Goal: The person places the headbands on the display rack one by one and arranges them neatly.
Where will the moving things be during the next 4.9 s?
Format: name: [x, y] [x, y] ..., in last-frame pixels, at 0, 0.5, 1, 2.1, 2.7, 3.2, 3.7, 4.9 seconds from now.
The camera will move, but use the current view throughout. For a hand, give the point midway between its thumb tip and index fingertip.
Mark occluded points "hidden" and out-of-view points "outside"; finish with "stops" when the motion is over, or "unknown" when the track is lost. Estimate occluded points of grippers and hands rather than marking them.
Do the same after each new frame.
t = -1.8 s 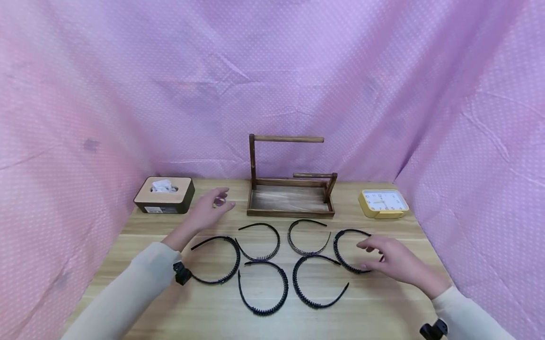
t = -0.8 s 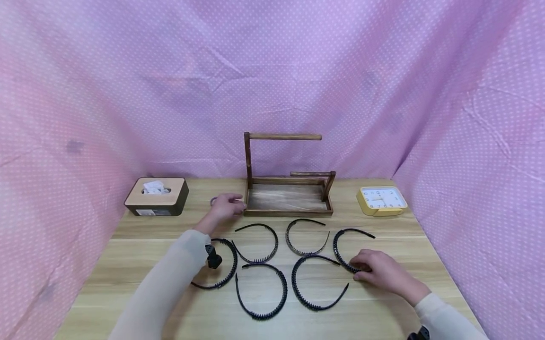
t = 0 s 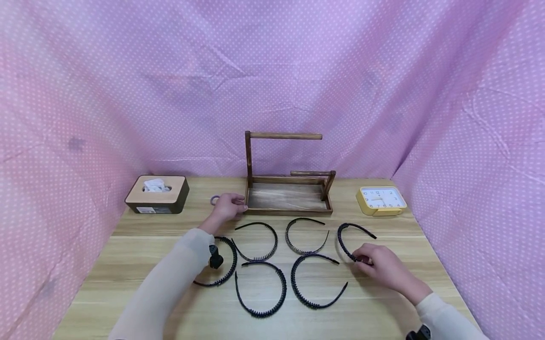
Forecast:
black toothed headband: [340, 236] [355, 223] [365, 182] [322, 128] [287, 129] [265, 136] [260, 138] [258, 140]
right hand: [354, 265] [363, 240] [372, 201] [323, 148] [285, 148] [261, 151] [257, 153] [257, 151]

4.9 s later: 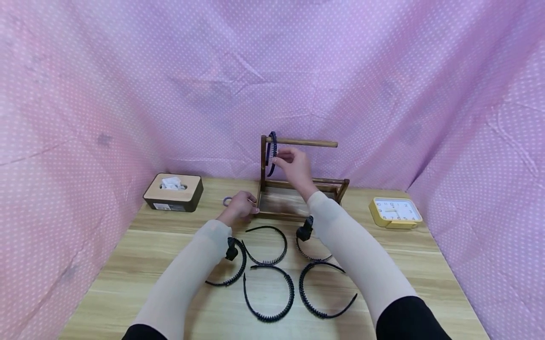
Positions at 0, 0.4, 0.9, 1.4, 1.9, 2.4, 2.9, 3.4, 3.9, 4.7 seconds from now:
black toothed headband: [302, 292] [302, 292] [302, 292] [302, 292] [302, 292] [302, 292] [302, 290] [302, 290] [306, 287] [339, 259]
right hand: [273, 155] [293, 164] [312, 218] [325, 273] [318, 305] [313, 310] [309, 311] [308, 316] [314, 315] [346, 279]

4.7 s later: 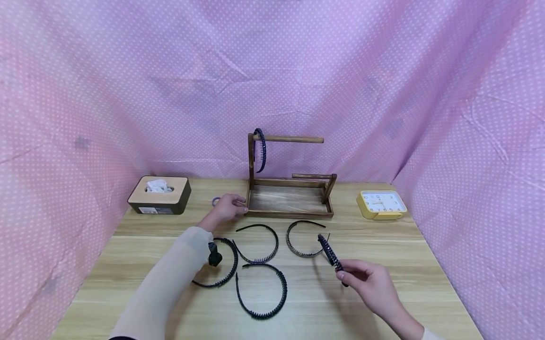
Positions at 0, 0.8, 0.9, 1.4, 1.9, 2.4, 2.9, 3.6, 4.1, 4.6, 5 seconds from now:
black toothed headband: [330, 253] [356, 181] [358, 170] [353, 137] [336, 133] [310, 133] [284, 137] [270, 143] stops
right hand: [336, 272] [360, 208] [362, 197] [351, 158] [335, 149] [309, 147] [283, 150] [268, 152] [267, 154] [268, 153] [280, 158]

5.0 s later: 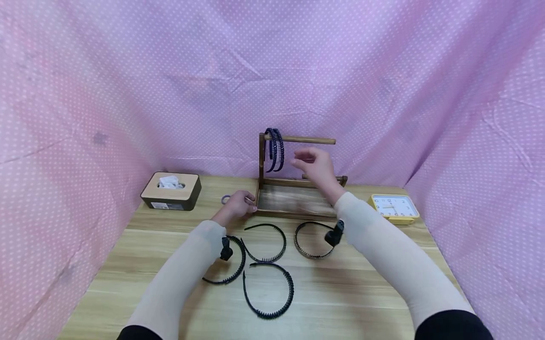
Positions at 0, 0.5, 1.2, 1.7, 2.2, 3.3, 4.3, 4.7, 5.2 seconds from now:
brown and black toothed headband: [296, 244] [296, 244] [296, 244] [298, 242] [299, 242] [320, 234] [363, 166] [365, 142] [350, 138]
right hand: [291, 158] [311, 214] [314, 255] [311, 261] [311, 263] [327, 249] [366, 185] [365, 160] [349, 154]

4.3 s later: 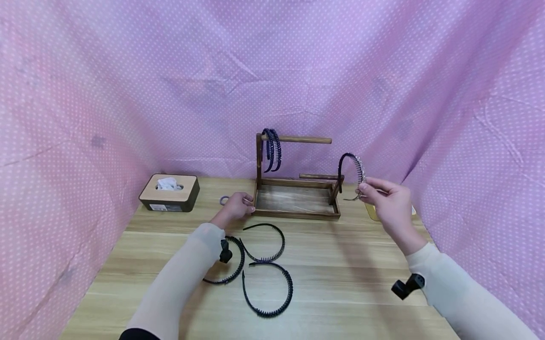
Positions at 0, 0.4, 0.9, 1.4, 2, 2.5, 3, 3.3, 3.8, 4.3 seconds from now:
brown and black toothed headband: [359, 164] [359, 141] [345, 137] [321, 137] [295, 138] [290, 142] [287, 143] stops
right hand: [362, 183] [360, 158] [345, 152] [321, 152] [295, 151] [289, 154] [286, 155] [286, 155] [309, 159] [341, 190]

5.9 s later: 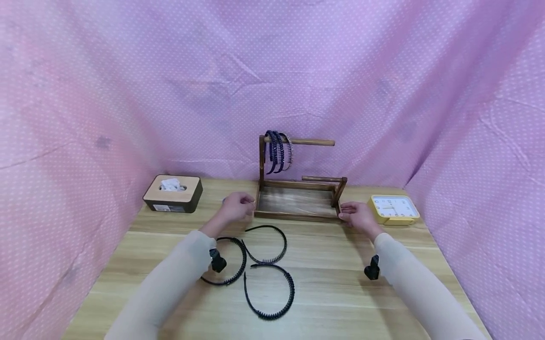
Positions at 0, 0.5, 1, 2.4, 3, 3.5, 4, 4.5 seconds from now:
black toothed headband: [244, 263] [244, 263] [244, 263] [243, 252] [230, 234] [230, 221] [264, 205] [289, 190]
left hand: [251, 205] [235, 231] [233, 265] [232, 280] [220, 259] [224, 244] [259, 222] [287, 203]

